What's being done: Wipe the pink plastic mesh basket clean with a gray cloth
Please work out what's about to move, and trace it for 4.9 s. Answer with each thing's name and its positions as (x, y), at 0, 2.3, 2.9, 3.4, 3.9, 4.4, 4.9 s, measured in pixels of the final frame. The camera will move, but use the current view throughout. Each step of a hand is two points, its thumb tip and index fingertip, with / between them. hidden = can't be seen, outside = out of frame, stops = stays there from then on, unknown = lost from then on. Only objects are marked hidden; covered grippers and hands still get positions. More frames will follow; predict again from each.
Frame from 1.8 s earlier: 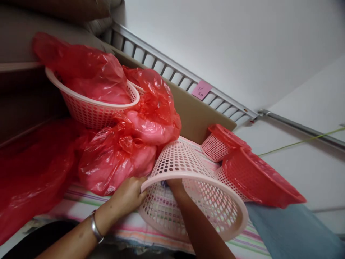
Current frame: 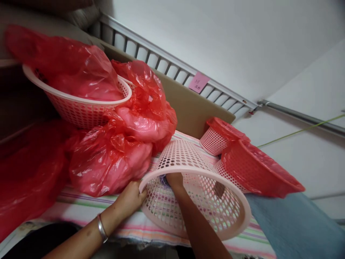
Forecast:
gray cloth: (164, 180) hidden (156, 207) (164, 188) (169, 186) (158, 212) hidden
left hand: (145, 190)/(148, 194) (146, 194)/(148, 201) (147, 192)/(148, 198) (145, 193)/(149, 197) (158, 204)/(158, 210) (154, 196)/(156, 202) (147, 193)/(148, 200)
right hand: (168, 170)/(168, 165) (165, 169)/(165, 167) (163, 211)/(161, 196) (168, 175)/(166, 170) (170, 167)/(168, 165) (166, 215)/(162, 201) (165, 169)/(168, 166)

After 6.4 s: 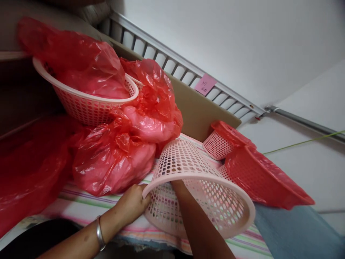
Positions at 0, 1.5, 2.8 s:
pink plastic mesh basket: (195, 187) (198, 192) (197, 194)
left hand: (148, 196)/(151, 201) (159, 210)/(158, 218) (152, 193)/(150, 202)

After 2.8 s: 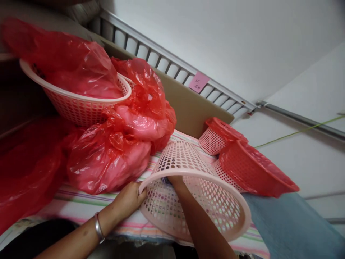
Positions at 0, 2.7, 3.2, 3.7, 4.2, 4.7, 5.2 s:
gray cloth: (166, 181) (156, 205) (159, 191) (165, 187) (151, 208) (154, 204) (156, 200)
left hand: (147, 189)/(146, 197) (146, 233)/(146, 221) (157, 198)/(160, 194) (152, 195)/(155, 200) (141, 191)/(147, 190) (143, 193)/(149, 185) (143, 192)/(149, 186)
right hand: (168, 168)/(166, 163) (168, 209)/(161, 194) (170, 186)/(165, 177) (167, 179)/(166, 173) (165, 216)/(159, 200) unknown

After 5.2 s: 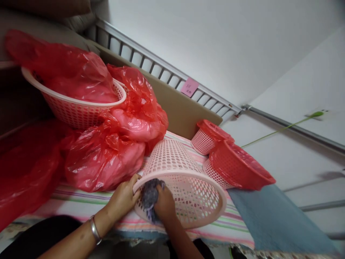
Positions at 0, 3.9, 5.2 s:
gray cloth: (150, 197) (162, 193) hidden
left hand: (137, 188)/(143, 183) (138, 197)/(142, 198) (138, 195)/(143, 196)
right hand: (157, 198)/(155, 187) (157, 178)/(159, 175) unknown

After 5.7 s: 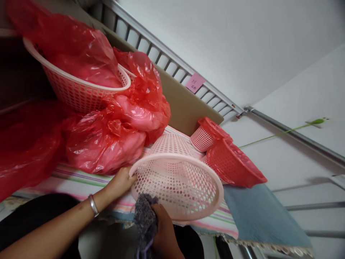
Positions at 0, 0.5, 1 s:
left hand: (137, 176)/(140, 178) (141, 177)/(143, 180) (139, 187)/(142, 191)
right hand: (149, 222)/(147, 208) (150, 229)/(148, 213) (148, 231)/(147, 213)

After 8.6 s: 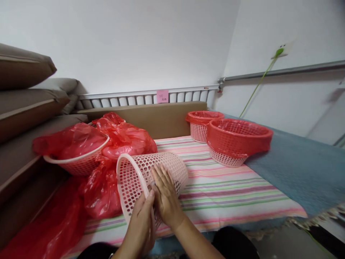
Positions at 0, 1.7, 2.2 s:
pink plastic mesh basket: (150, 187) (176, 193) (179, 191)
left hand: (158, 187)/(162, 180) (147, 200)/(151, 201) (150, 202)/(155, 205)
right hand: (153, 186)/(151, 168) (166, 203)/(166, 197) unknown

